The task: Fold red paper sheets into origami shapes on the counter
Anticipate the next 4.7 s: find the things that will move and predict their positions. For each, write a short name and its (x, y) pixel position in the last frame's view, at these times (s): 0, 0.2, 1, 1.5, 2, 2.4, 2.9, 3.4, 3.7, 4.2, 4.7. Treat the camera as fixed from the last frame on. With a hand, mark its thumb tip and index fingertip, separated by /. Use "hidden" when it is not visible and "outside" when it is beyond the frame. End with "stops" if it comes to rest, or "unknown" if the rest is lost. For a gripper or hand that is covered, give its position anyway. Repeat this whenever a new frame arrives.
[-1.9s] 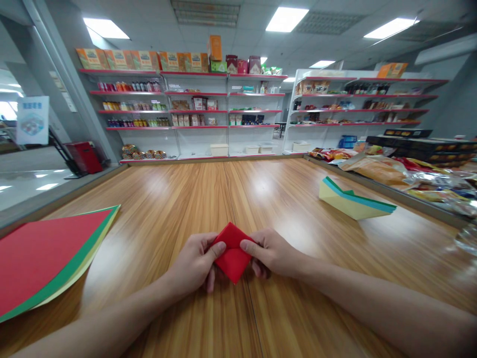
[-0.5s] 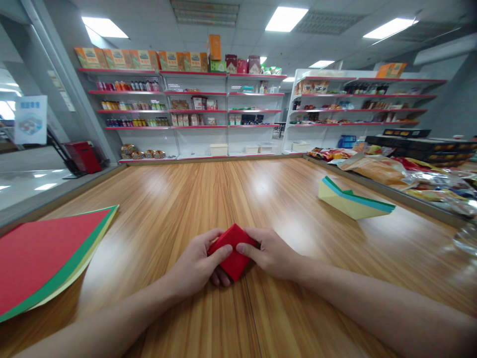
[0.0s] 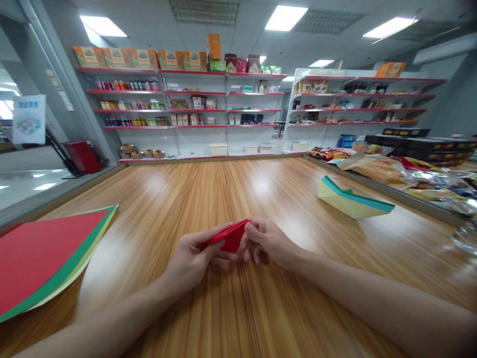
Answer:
folded red origami paper: (231, 237) (234, 236) (240, 246) (235, 268) (230, 283) (221, 261) (228, 256) (231, 256) (229, 245) (236, 225) (237, 235)
left hand: (227, 240)/(234, 226) (220, 247)/(235, 228) (232, 252)/(226, 269) (234, 244)/(227, 276) (234, 238)/(219, 278) (217, 218)/(206, 259) (223, 225)/(216, 261) (224, 225)/(221, 263) (216, 223)/(225, 246) (234, 236)/(240, 235) (228, 236)/(234, 241)
right hand: (244, 227)/(238, 241) (243, 233)/(234, 239) (236, 256)/(240, 265) (227, 285)/(234, 292) (225, 317)/(240, 323) (218, 289)/(230, 300) (228, 286)/(249, 300) (221, 284)/(234, 325) (227, 261)/(238, 289) (236, 237)/(245, 255) (239, 234)/(236, 248)

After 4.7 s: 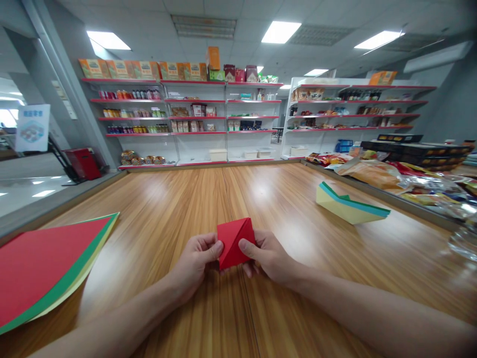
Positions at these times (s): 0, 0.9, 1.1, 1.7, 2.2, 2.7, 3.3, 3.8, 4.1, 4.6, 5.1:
folded red origami paper: (236, 243) (228, 245) (229, 247) (229, 257) (231, 242) (230, 225) (233, 238) (229, 251) (233, 263) (225, 258) (217, 314)
left hand: (227, 243)/(233, 249) (224, 242)/(228, 235) (226, 246)/(231, 238) (226, 248)/(230, 240) (230, 241)/(230, 234) (223, 233)/(233, 231) (227, 240)/(229, 221) (232, 247)/(239, 251) (239, 255)/(242, 261) (216, 228)/(219, 226) (211, 227)/(217, 228)
right hand: (238, 242)/(235, 256) (242, 242)/(234, 234) (242, 245)/(232, 237) (239, 254)/(232, 239) (233, 243)/(234, 244) (248, 226)/(238, 234) (235, 251)/(232, 225) (236, 246)/(242, 265) (238, 238)/(243, 251) (235, 247)/(229, 245) (240, 342)/(211, 276)

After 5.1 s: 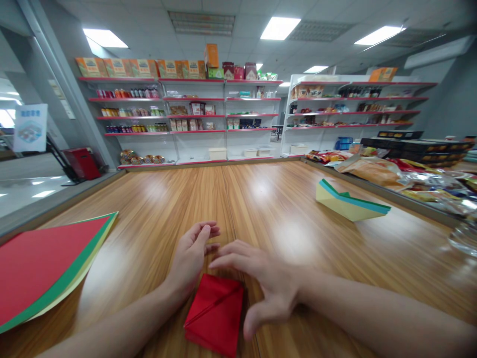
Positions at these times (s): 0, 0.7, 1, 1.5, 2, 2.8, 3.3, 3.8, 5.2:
folded red origami paper: (216, 312) (231, 236) (234, 239) (234, 250) (234, 253) (230, 249) (235, 238) (227, 254) (226, 295)
left hand: (210, 225)/(216, 226) (215, 231)/(217, 230) (226, 244)/(232, 240) (227, 237)/(227, 243) (228, 238)/(226, 244) (221, 230)/(225, 242) (213, 225)/(216, 245) (220, 230)/(223, 255) (230, 239)/(214, 267)
right hand: (240, 340)/(210, 274) (236, 241)/(231, 245) (236, 242)/(230, 241) (236, 248)/(240, 257) (235, 250)/(242, 263) (234, 245)/(240, 267) (242, 233)/(248, 259) (236, 250)/(246, 282) (225, 279)/(240, 306)

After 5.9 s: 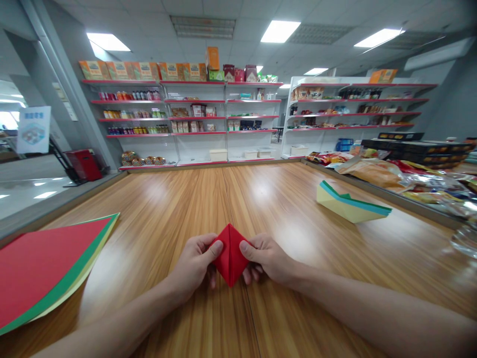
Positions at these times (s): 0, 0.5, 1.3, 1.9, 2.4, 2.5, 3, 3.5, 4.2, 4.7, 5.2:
folded red origami paper: (230, 255) (235, 239) (237, 242) (234, 253) (233, 250) (232, 249) (231, 250) (226, 267) (221, 294) (222, 298) (222, 321)
left hand: (228, 243)/(233, 253) (235, 247)/(238, 279) (237, 253)/(238, 282) (223, 238)/(231, 284) (230, 247)/(231, 277) (237, 258)/(236, 284) (238, 262)/(244, 296) (222, 226)/(216, 255) (224, 229)/(213, 262) (228, 240)/(214, 270) (231, 245)/(220, 282)
right hand: (240, 242)/(244, 275) (237, 241)/(241, 260) (235, 255)/(238, 275) (231, 270)/(233, 295) (226, 274)/(237, 299) (229, 276)/(239, 298) (233, 281)/(247, 298) (238, 297)/(248, 307) (230, 327)/outside (227, 317)/(241, 344) (228, 344)/outside

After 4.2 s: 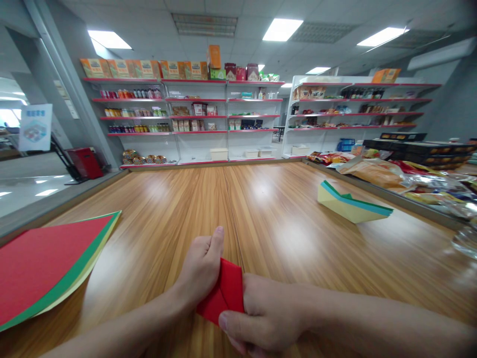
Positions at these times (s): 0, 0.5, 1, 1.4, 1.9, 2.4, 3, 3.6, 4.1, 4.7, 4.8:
folded red origami paper: (223, 291) (223, 296) (224, 318) (231, 303) (225, 315) (231, 254) (225, 273) (224, 291) (245, 280) (239, 292) (236, 294)
left hand: (226, 228)/(215, 261) (229, 239)/(216, 268) (233, 244)/(222, 280) (238, 248)/(229, 275) (236, 242)/(221, 276) (220, 224)/(219, 258) (219, 223)/(210, 251) (231, 235)/(216, 257) (242, 245)/(241, 274) (240, 253)/(230, 289) (240, 252)/(230, 292)
right hand: (232, 324)/(248, 357) (228, 314)/(242, 341) (230, 341)/(256, 356) (233, 324)/(247, 337) (227, 333)/(252, 355) (223, 276)/(236, 303) (229, 303)/(241, 328) (228, 271)/(252, 305) (241, 234)/(257, 261) (237, 249)/(255, 278) (236, 248)/(254, 282)

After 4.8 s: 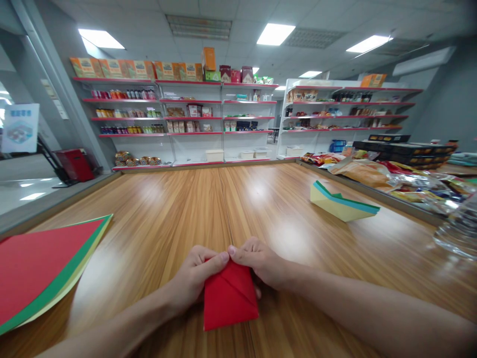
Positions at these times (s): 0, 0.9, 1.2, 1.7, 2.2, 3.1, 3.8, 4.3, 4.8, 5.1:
folded red origami paper: (230, 294) (234, 285) (231, 275) (221, 264) (219, 240) (221, 246) (226, 250) (225, 248) (231, 250) (232, 249)
left hand: (233, 253)/(223, 292) (231, 252)/(229, 280) (228, 249)/(227, 268) (216, 240)/(215, 259) (208, 230)/(211, 247) (223, 244)/(221, 261) (230, 249)/(217, 268) (228, 246)/(223, 280) (222, 240)/(221, 256) (220, 241)/(219, 260)
right hand: (229, 249)/(248, 282) (235, 239)/(251, 263) (229, 254)/(248, 271) (228, 251)/(246, 282) (242, 226)/(240, 264) (224, 265)/(238, 297) (226, 271)/(246, 311) (232, 243)/(241, 277) (236, 237)/(241, 257) (238, 236)/(239, 257)

